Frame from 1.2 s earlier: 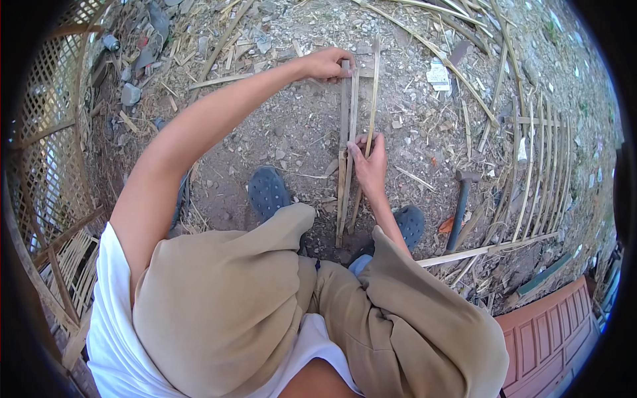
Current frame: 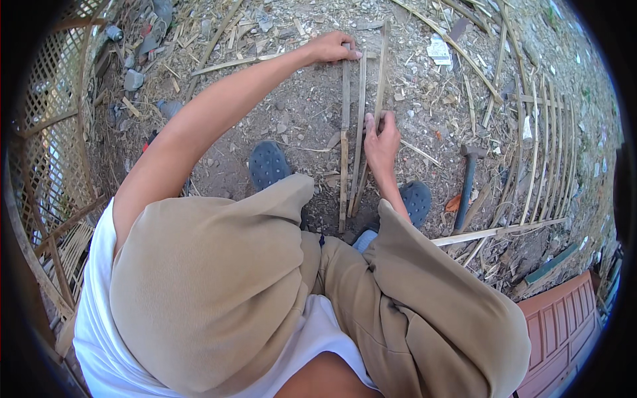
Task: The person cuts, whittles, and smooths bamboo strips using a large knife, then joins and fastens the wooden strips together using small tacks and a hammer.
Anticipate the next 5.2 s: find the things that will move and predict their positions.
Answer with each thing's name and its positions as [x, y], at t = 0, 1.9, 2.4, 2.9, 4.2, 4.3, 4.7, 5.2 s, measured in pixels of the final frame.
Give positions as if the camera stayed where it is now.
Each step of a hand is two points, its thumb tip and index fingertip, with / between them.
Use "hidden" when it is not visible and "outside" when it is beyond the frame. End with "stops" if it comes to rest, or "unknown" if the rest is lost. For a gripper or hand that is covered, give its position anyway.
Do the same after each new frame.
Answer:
pale bamboo strip: [377, 117] [419, 110] [324, 89] [328, 130] [331, 119] [337, 114] [351, 115] [367, 115]
left hand: [363, 58]/[350, 58] [341, 133]/[347, 128] [300, 15]/[309, 7] [323, 47]/[313, 39] [329, 48]/[340, 47] [333, 51]/[345, 53] [361, 80]/[367, 75] [358, 124]/[391, 116]
right hand: [369, 116]/[376, 122] [412, 120]/[424, 103] [346, 143]/[343, 144] [326, 168]/[325, 161] [324, 174]/[343, 169] [325, 170]/[344, 166] [331, 151]/[351, 155] [345, 144]/[358, 147]

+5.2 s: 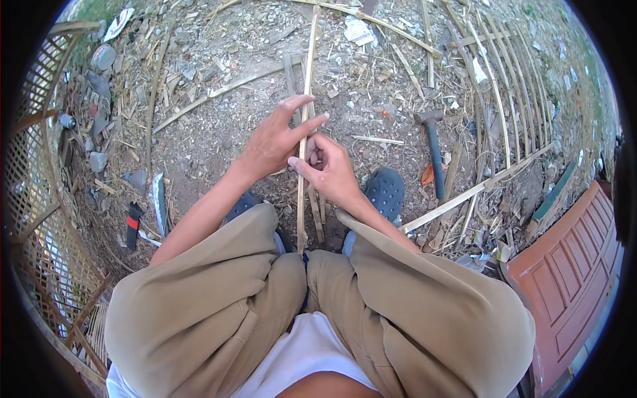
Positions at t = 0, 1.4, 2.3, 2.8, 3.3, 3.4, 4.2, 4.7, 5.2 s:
pale bamboo strip: [304, 124] [299, 119] [290, 116] [194, 85] [149, 63] [142, 41] outside outside outside
machete with dark handle: [160, 211] [156, 197] [374, 104] [376, 106] [334, 99] [323, 94] [306, 68] stops
left hand: [300, 136]/[326, 117] [150, 171]/[142, 175] [284, 183]/[273, 167] [145, 131]/[147, 83] [91, 88]/[98, 57] [96, 41]/[94, 26] unknown
right hand: [293, 160]/[307, 159] [299, 162]/[312, 154] [357, 142]/[368, 139] [360, 140]/[368, 139] [330, 134]/[343, 128] [322, 126]/[338, 119] [310, 102]/[321, 105] stops

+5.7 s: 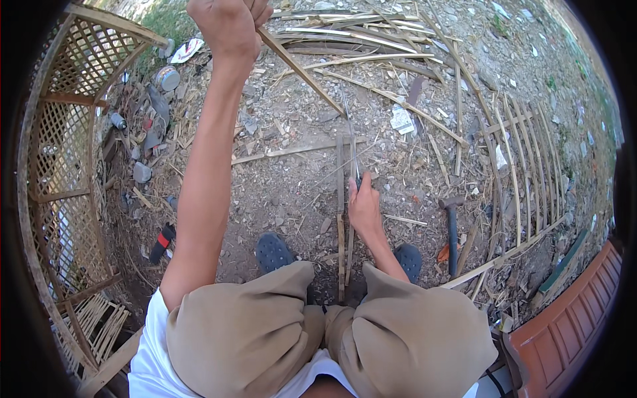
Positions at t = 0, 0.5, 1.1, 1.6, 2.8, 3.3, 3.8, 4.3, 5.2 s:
pale bamboo strip: [284, 55] [258, 62] [208, 82] [208, 85] [197, 103] [192, 108] stops
machete with dark handle: [353, 151] [355, 148] [300, 146] [308, 144] [286, 144] [280, 143] [275, 144] [284, 134] [293, 144]
left hand: outside/[216, 9] outside/[161, 33] [131, 22]/[140, 50] [131, 26]/[139, 56] [112, 68]/[125, 90] [115, 70]/[120, 98] [118, 67]/[120, 95] [116, 69]/[119, 96] [115, 74]/[118, 98]
right hand: [353, 180]/[361, 177] [354, 176]/[361, 178] [305, 171]/[314, 170] [307, 167]/[316, 171] [290, 169]/[300, 167] [287, 170]/[298, 168] [284, 172]/[296, 170] [288, 166]/[300, 165] [293, 162]/[305, 165]

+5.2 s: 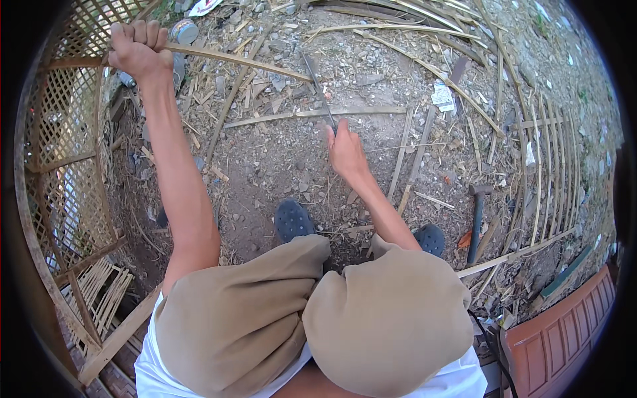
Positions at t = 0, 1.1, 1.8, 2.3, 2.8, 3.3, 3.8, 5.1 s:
pale bamboo strip: [221, 57] [221, 58] [223, 44] [239, 74] [239, 91] [238, 88] [237, 90] [256, 98]
machete with dark handle: [326, 104] [329, 107] [364, 108] [364, 117] [358, 129] [356, 129] [354, 131] [395, 139]
left hand: [124, 21]/[126, 48] [124, 26]/[125, 53] [98, 22]/[105, 50] [114, 54]/[131, 77] [120, 95]/[135, 113] [113, 85]/[132, 105] [115, 86]/[130, 107] [108, 83]/[122, 105]
right hand: [326, 124]/[337, 129] [332, 135]/[344, 137] [368, 129]/[361, 140] [364, 140]/[372, 145] [363, 159]/[374, 158] [360, 162]/[371, 163] [358, 166]/[370, 164] [394, 170]/[401, 172]

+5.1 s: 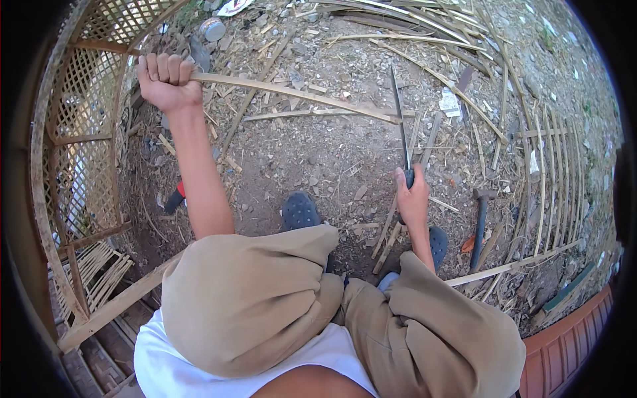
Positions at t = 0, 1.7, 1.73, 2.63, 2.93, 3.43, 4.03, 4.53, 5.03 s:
pale bamboo strip: [279, 89] [349, 137] [347, 135] [376, 113] [378, 112] [322, 139] [194, 167] [229, 197] [229, 197]
machete with dark handle: [403, 139] [427, 146] [427, 146] [427, 146] [427, 146] [427, 146] [426, 141] [436, 141] [398, 157]
left hand: [146, 54]/[155, 77] [231, 67]/[232, 87] [239, 66]/[241, 87] [323, 57]/[330, 55] [333, 64]/[331, 60] [319, 153]/[332, 150] [201, 172]/[201, 178] [231, 232]/[224, 231] [352, 184]/[357, 184]
right hand: [401, 170]/[408, 173] [447, 180]/[455, 157] [440, 181]/[448, 158] [427, 190]/[427, 178] [431, 189]/[431, 180] [377, 202]/[372, 184] [425, 159]/[436, 150] [439, 158]/[442, 158] [404, 171]/[398, 169]

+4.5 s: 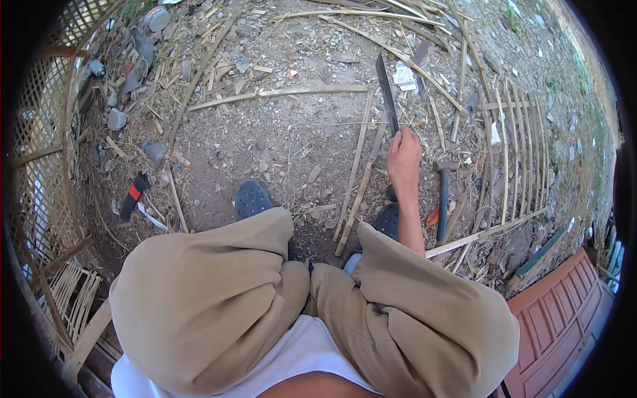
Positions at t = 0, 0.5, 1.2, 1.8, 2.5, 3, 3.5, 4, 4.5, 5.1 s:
machete with dark handle: [393, 116] [354, 134] [460, 185] [476, 176] [477, 187] stops
hammer: [443, 199] [443, 199] [443, 199] [443, 199] [436, 150] [383, 140] [362, 138] [355, 150] [346, 134] [358, 134]
long weathered bamboo strip: [277, 92] [277, 92] [277, 92] [277, 92] [277, 92] [276, 89] [270, 73] [273, 92] [266, 89] [259, 90]
left hand: [189, 228]/[181, 229] [305, 167]/[311, 166] [280, 170]/[282, 175] [282, 167]/[282, 171] [331, 148]/[332, 143] [327, 92]/[340, 78] [313, 65]/[327, 53] [324, 90]/[340, 77] [309, 91]/[328, 77] [316, 87]/[332, 78]
right hand: [396, 134]/[399, 133] [360, 149]/[353, 147] [459, 199]/[460, 195] [458, 192]/[466, 190] [424, 143]/[422, 153] [377, 139]/[385, 142] [356, 148]/[363, 148] [347, 154]/[355, 154] [340, 139]/[348, 139] [345, 139]/[350, 139]

